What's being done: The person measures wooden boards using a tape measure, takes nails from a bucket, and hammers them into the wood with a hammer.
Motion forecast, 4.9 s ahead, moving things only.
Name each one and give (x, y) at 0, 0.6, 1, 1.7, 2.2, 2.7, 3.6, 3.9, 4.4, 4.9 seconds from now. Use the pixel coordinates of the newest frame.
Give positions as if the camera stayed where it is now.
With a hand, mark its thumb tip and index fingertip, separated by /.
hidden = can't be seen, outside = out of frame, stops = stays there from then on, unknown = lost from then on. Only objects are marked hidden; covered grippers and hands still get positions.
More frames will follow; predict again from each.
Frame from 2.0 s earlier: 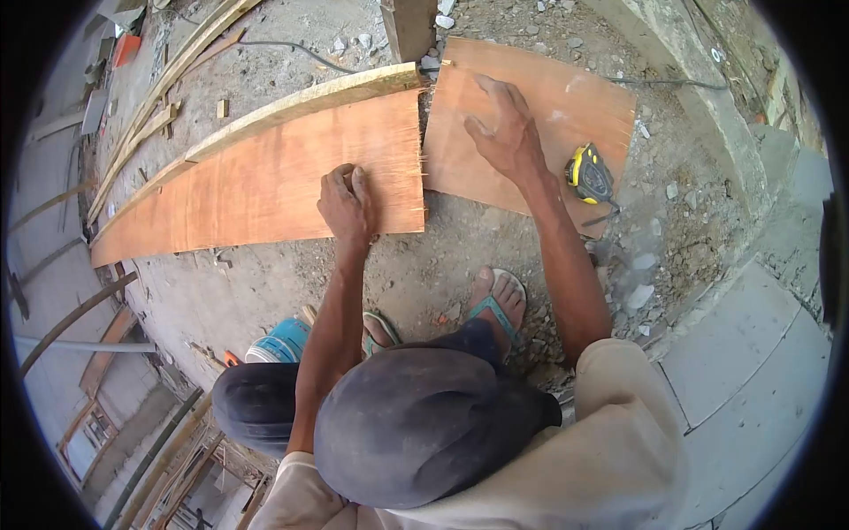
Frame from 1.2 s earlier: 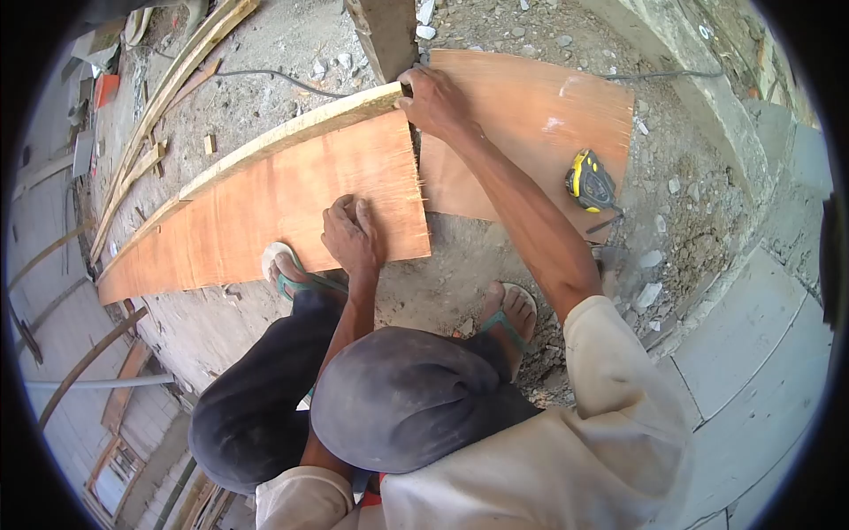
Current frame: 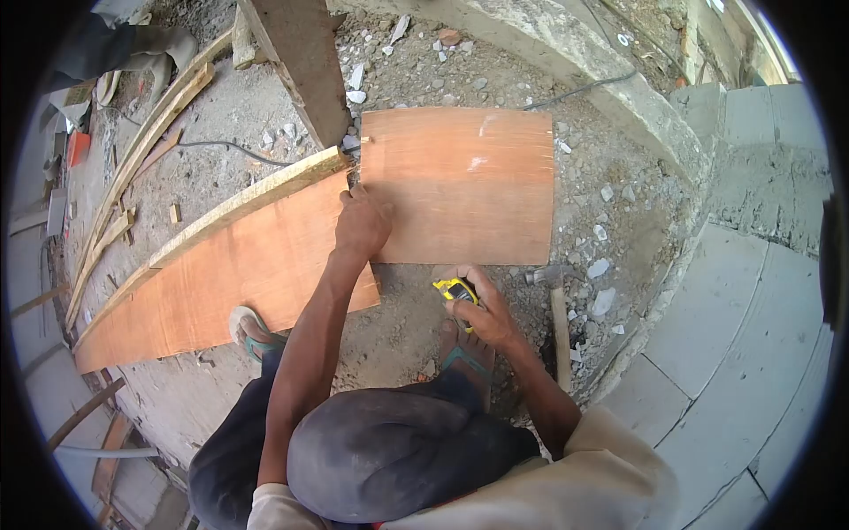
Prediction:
yellow and black tape measure: (458, 294) (456, 290) (422, 309) (412, 332) (410, 325) (397, 319) (412, 343) (411, 341) (420, 326) (399, 305)
small square plywood offcut: (458, 185) (569, 236) stops
long plywood board with edge battens: (232, 272) (232, 272) (232, 272) (232, 272) (232, 272) (232, 272) (232, 272) (232, 272) (262, 264) (222, 278)
left hand: (391, 206)/(355, 189) (449, 243)/(443, 227) (406, 282)/(398, 278) (354, 270)/(340, 274) (356, 285)/(342, 281) (357, 288)/(341, 282) (323, 210)/(304, 202) (335, 134)/(293, 126) (317, 184)/(295, 166) (338, 287)/(331, 312)
right hand: (450, 305)/(449, 279) (444, 307)/(460, 257) (412, 328)/(427, 280) (403, 312)/(397, 301) (395, 314)/(396, 301) (384, 319)/(396, 300) (410, 320)/(394, 309) (409, 326)/(396, 311) (418, 311)/(405, 290) (400, 290)/(384, 277)

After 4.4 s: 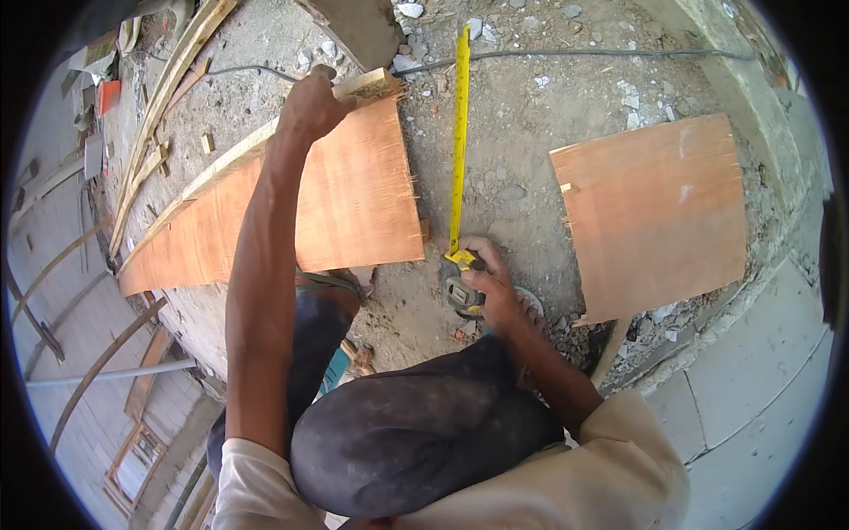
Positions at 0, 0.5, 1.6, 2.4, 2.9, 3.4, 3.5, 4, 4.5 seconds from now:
yellow and black tape measure: (466, 289) (449, 256) (452, 266) (457, 295) (448, 293) (450, 293) (450, 292) (463, 282) (510, 233)
long plywood board with edge battens: (295, 199) (241, 227) (230, 257) (254, 230) (266, 226) (272, 224) (271, 226) (255, 232) (253, 205)
left hand: (358, 111)/(332, 89) (375, 237)/(366, 263) (387, 248)/(405, 254) (390, 246)/(409, 250) (388, 246)/(405, 251) (389, 246)/(403, 248) (389, 247)/(402, 250) (389, 246)/(402, 254) (416, 291)/(419, 301)
right hand: (466, 276)/(455, 246) (448, 247)/(432, 226) (450, 265)/(433, 245) (447, 281)/(444, 267) (439, 287)/(453, 271) (441, 286)/(450, 274) (442, 286)/(451, 274) (449, 292)/(453, 266) (483, 259)/(526, 206)

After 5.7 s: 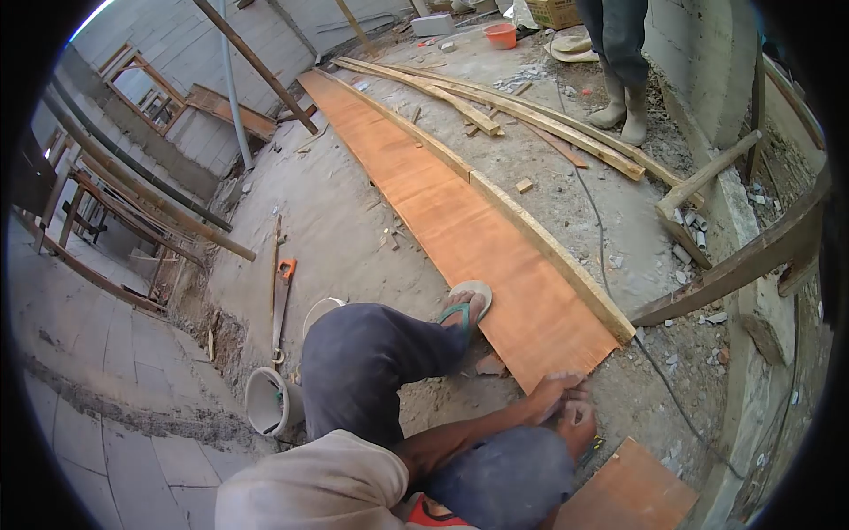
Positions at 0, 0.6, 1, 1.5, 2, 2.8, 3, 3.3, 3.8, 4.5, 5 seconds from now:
claw hammer with wooden handle: hidden hidden hidden outside outside (593, 438) (580, 434) (581, 430) (603, 435) (592, 420) (637, 457)
small metal nail: hidden hidden hidden (548, 355) (547, 376) (552, 391) (550, 391) (550, 393) (549, 397) (549, 397) hidden
left hand: (579, 377)/(586, 379) (574, 430)/(581, 428) (581, 353)/(579, 352) (559, 363)/(557, 360) (554, 385)/(553, 382) (552, 391)/(552, 390) (548, 393)/(550, 391) (551, 393)/(551, 390) (542, 380)/(547, 376) (540, 376)/(544, 371) (547, 366)/(550, 354)
right hand: (569, 405)/(570, 408) (586, 439)/(602, 427) (545, 509)/(562, 509) outside outside (553, 470)/(570, 460) (547, 461)/(566, 454) (550, 455)/(570, 447) (561, 452)/(579, 445) (553, 447)/(565, 442) (610, 479)/(621, 480)

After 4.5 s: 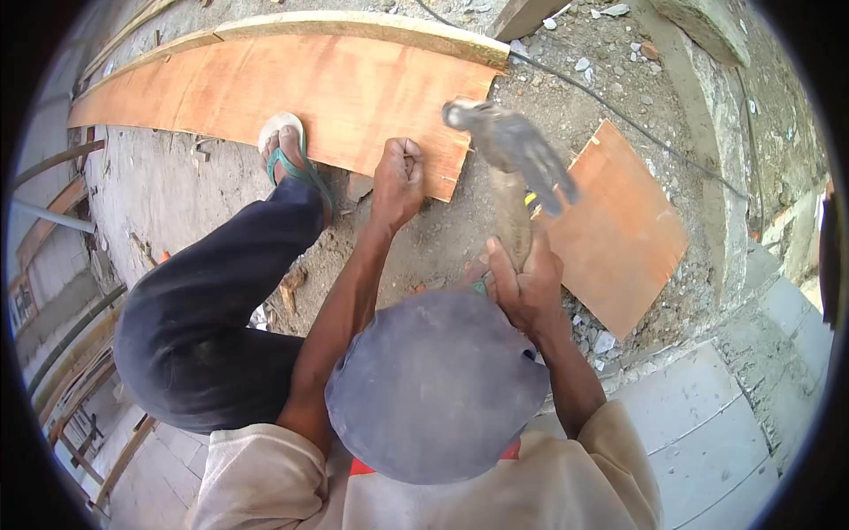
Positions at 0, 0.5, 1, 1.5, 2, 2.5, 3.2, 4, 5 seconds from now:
yellow and black tape measure: (532, 200) (532, 200) hidden hidden hidden (347, 164) (190, 165) (224, 155) outside
long plywood board with edge battens: (279, 82) (279, 82) (279, 82) (279, 82) (279, 82) (279, 82) (279, 82) (279, 82) (216, 87)
claw hammer with wooden handle: (511, 192) (609, 206) (634, 239) stops
left hand: (416, 161)/(414, 153) (412, 147)/(405, 130) (331, 20)/(352, 9) (141, 200)/(150, 175) (258, 225)/(262, 210) (224, 211)/(241, 201) (130, 225)/(164, 200) (164, 168)/(179, 177) (178, 130)/(176, 143)
right hand: (485, 249)/(498, 230) (592, 248)/(607, 240) (506, 198)/(522, 172) (511, 191)/(532, 177) (390, 167)/(414, 168) (253, 167)/(278, 172) (154, 215)/(149, 185) (189, 171)/(160, 163) (253, 19)/(262, 2)

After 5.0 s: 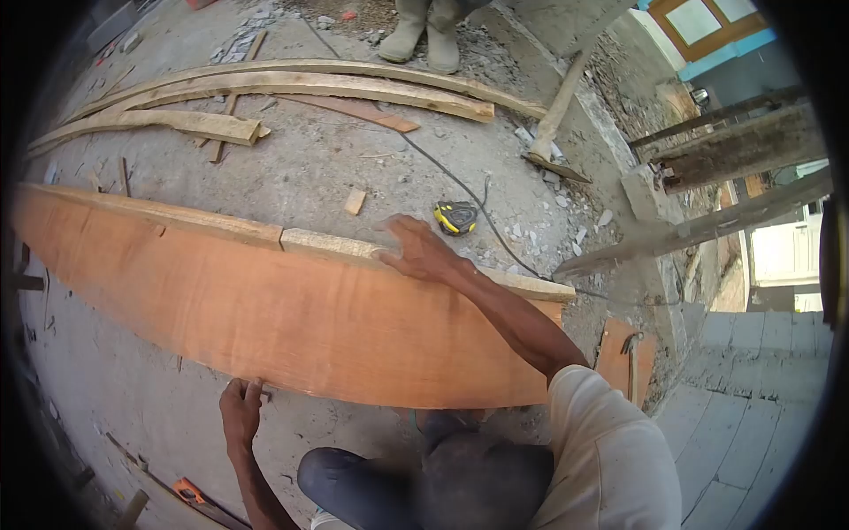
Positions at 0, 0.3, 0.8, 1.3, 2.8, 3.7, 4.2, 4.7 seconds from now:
yellow and black tape measure: (455, 217) (455, 217) (455, 217) (455, 217) (455, 217) (455, 217) (455, 217) (458, 197)
long plywood board with edge battens: (272, 311) (277, 312) (283, 312) (272, 305) (225, 295) (222, 290) (243, 324) (243, 324)
grey chunk of rubble: hidden hidden hidden (578, 476) (323, 209) hidden hidden hidden
left hand: (255, 380)/(254, 396) (274, 381)/(263, 394) (262, 373)/(244, 381) (276, 380)/(262, 393) (271, 247)/(270, 223) (257, 245)/(261, 227) (240, 295)/(217, 273) (322, 420)/(323, 406)
right hand: (381, 257)/(382, 229) (540, 331)/(547, 316) (561, 446)/(583, 442) (573, 470)/(589, 475) (330, 228)/(313, 190) (299, 246)/(287, 229) (369, 205)/(354, 177) (443, 218)/(444, 178)

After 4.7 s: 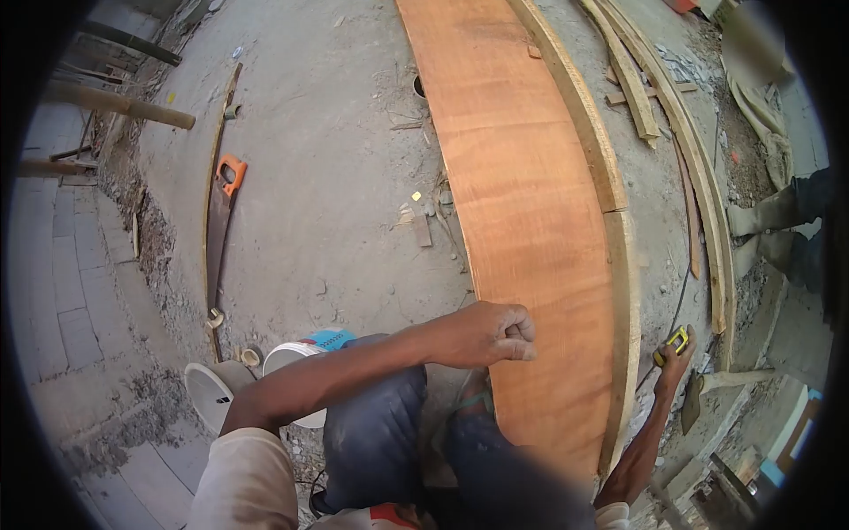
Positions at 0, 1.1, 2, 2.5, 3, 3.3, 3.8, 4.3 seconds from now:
yellow and black tape measure: (673, 346) (644, 417) (728, 195) (664, 143) (654, 146) stops
long plywood board with edge battens: (531, 219) (531, 219) (529, 179) (529, 159) (543, 176) (545, 177) (533, 168) (517, 170)
left hand: (534, 352)/(523, 338) (450, 339)/(444, 332) (456, 171)/(461, 196) (456, 168)/(468, 203) (470, 170)/(478, 196) (465, 174)/(474, 194) (451, 159)/(472, 164) (445, 162)/(463, 171)
right hand: (663, 345)/(683, 329) (641, 423)/(647, 385) (735, 202)/(725, 186) (670, 144)/(663, 135) (657, 153)/(650, 141) (656, 151)/(654, 148) stops

